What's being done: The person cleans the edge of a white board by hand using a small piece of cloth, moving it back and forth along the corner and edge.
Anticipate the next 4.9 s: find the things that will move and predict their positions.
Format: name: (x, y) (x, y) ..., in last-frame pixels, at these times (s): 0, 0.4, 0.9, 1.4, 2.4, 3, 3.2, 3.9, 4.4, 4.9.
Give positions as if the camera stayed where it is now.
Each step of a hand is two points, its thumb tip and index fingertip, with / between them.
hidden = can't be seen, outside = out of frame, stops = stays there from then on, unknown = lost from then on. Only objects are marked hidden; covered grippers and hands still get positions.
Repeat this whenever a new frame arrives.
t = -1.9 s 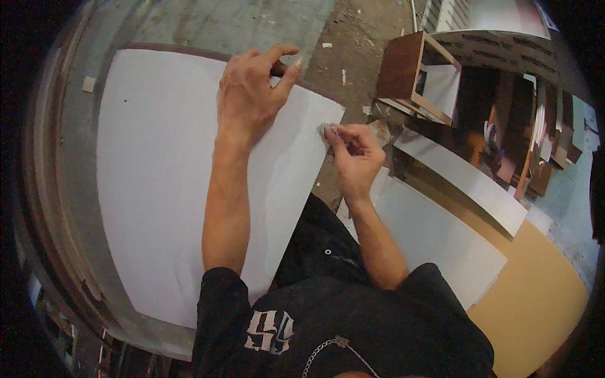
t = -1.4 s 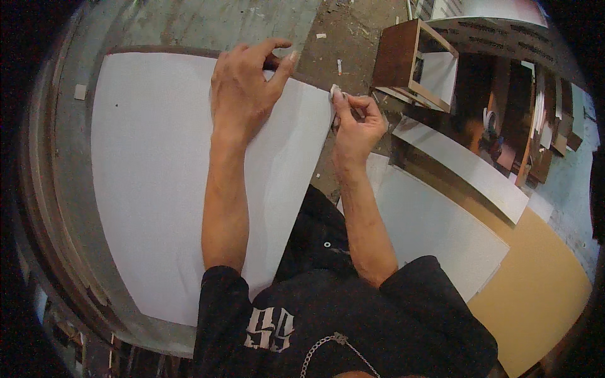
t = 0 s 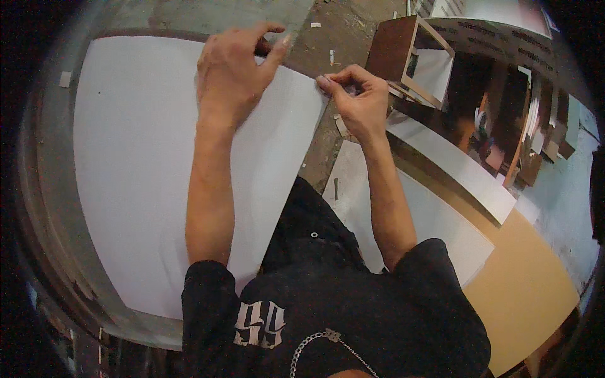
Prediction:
small white cloth: (324, 85) (331, 90) (329, 85) (307, 147) (272, 220) (257, 221) (280, 169) (265, 231) (264, 238) (261, 233)
left hand: (286, 45)/(277, 34) (285, 45)/(276, 35) (288, 42)/(279, 32) (287, 41)/(276, 31) (284, 34)/(270, 29) (209, 47)/(187, 23) (112, 180)/(92, 176) (95, 214)/(77, 215) stops
right hand: (324, 84)/(330, 83) (336, 90)/(341, 94) (328, 84)/(333, 86) (310, 135)/(317, 144) (275, 205)/(283, 210) (258, 212)/(269, 211) (280, 164)/(291, 161) (263, 231)/(270, 235) (271, 239)/(267, 235) (272, 233)/(269, 229)

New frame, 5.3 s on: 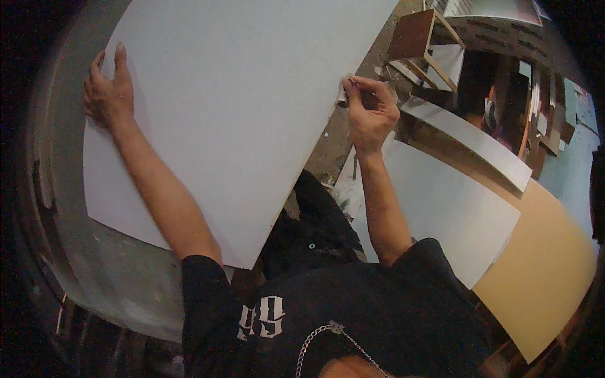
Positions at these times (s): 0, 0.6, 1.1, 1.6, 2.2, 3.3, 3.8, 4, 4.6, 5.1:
small white cloth: (344, 91) (342, 85) (335, 106) (332, 109) (328, 133) (334, 101) (320, 131) (332, 113) (326, 120) (328, 115)
left hand: (124, 46)/(101, 51) (130, 42)/(111, 44) stops
right hand: (349, 83)/(354, 79) (347, 73)/(351, 81) (337, 100)/(340, 112) (337, 98)/(340, 113) (333, 125)/(337, 140) (343, 107)/(342, 107) (331, 123)/(333, 128) (332, 119)/(335, 126) (328, 125)/(329, 132) (329, 123)/(330, 130)

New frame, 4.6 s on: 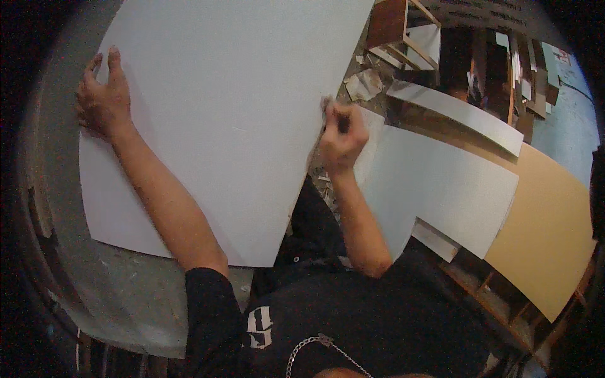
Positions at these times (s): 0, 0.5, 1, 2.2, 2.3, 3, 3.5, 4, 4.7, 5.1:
small white cloth: (326, 105) (328, 100) (326, 110) (338, 93) (328, 116) (340, 89) (326, 122) (341, 81) (353, 42) (347, 66)
right hand: (329, 109)/(331, 116) (330, 107)/(332, 114) (333, 110)/(334, 116) (336, 92)/(342, 105) (332, 102)/(339, 115) (338, 90)/(347, 103) (329, 105)/(339, 117) (345, 72)/(354, 84) (355, 46)/(354, 44) (344, 73)/(345, 76)

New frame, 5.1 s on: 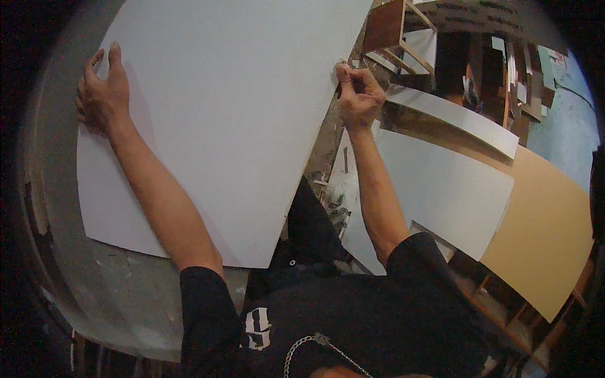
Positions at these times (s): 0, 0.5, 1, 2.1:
small white cloth: (340, 69) (329, 89) (332, 85) (311, 129)
right hand: (338, 76)/(338, 78) (336, 80)/(336, 91) (332, 90)/(333, 98) (312, 134)/(316, 138)

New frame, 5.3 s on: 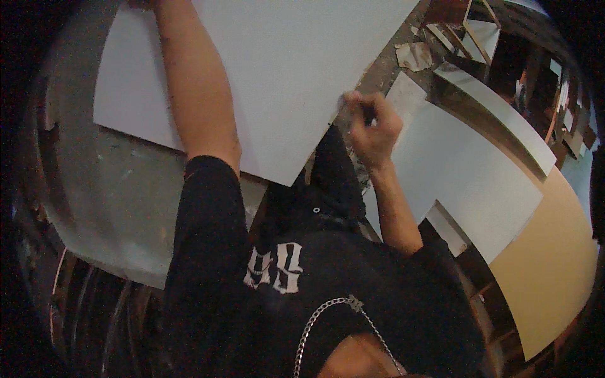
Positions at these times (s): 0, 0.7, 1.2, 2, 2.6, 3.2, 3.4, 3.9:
small white cloth: (347, 99) (458, 48) hidden hidden hidden hidden hidden (413, 49)
right hand: (340, 123)/(340, 121) (468, 46)/(464, 49) unknown

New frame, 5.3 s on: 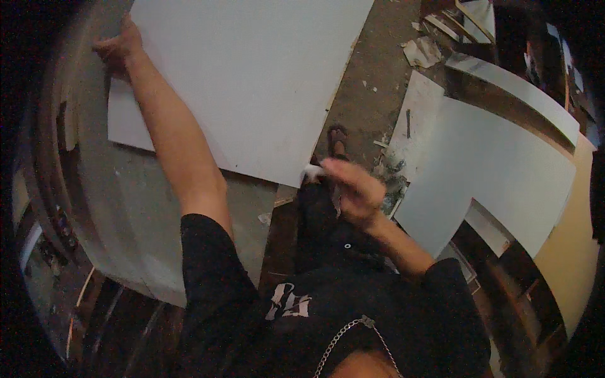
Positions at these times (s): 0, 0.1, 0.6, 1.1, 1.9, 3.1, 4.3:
small white cloth: (314, 172) (327, 146) (300, 126) (301, 164) (307, 178) (309, 170) (316, 161)
left hand: (129, 17)/(100, 45) (130, 16)/(102, 44) (128, 13)/(101, 35) (135, 10)/(109, 32) (136, 7)/(117, 27) (136, 1)/(119, 13) (130, 2)/(115, 15)
right hand: (333, 179)/(328, 163) (346, 153)/(348, 131) (320, 122)/(315, 107) (300, 167)/(305, 154) (304, 177)/(311, 172) (314, 168)/(320, 177) (318, 148)/(325, 160)

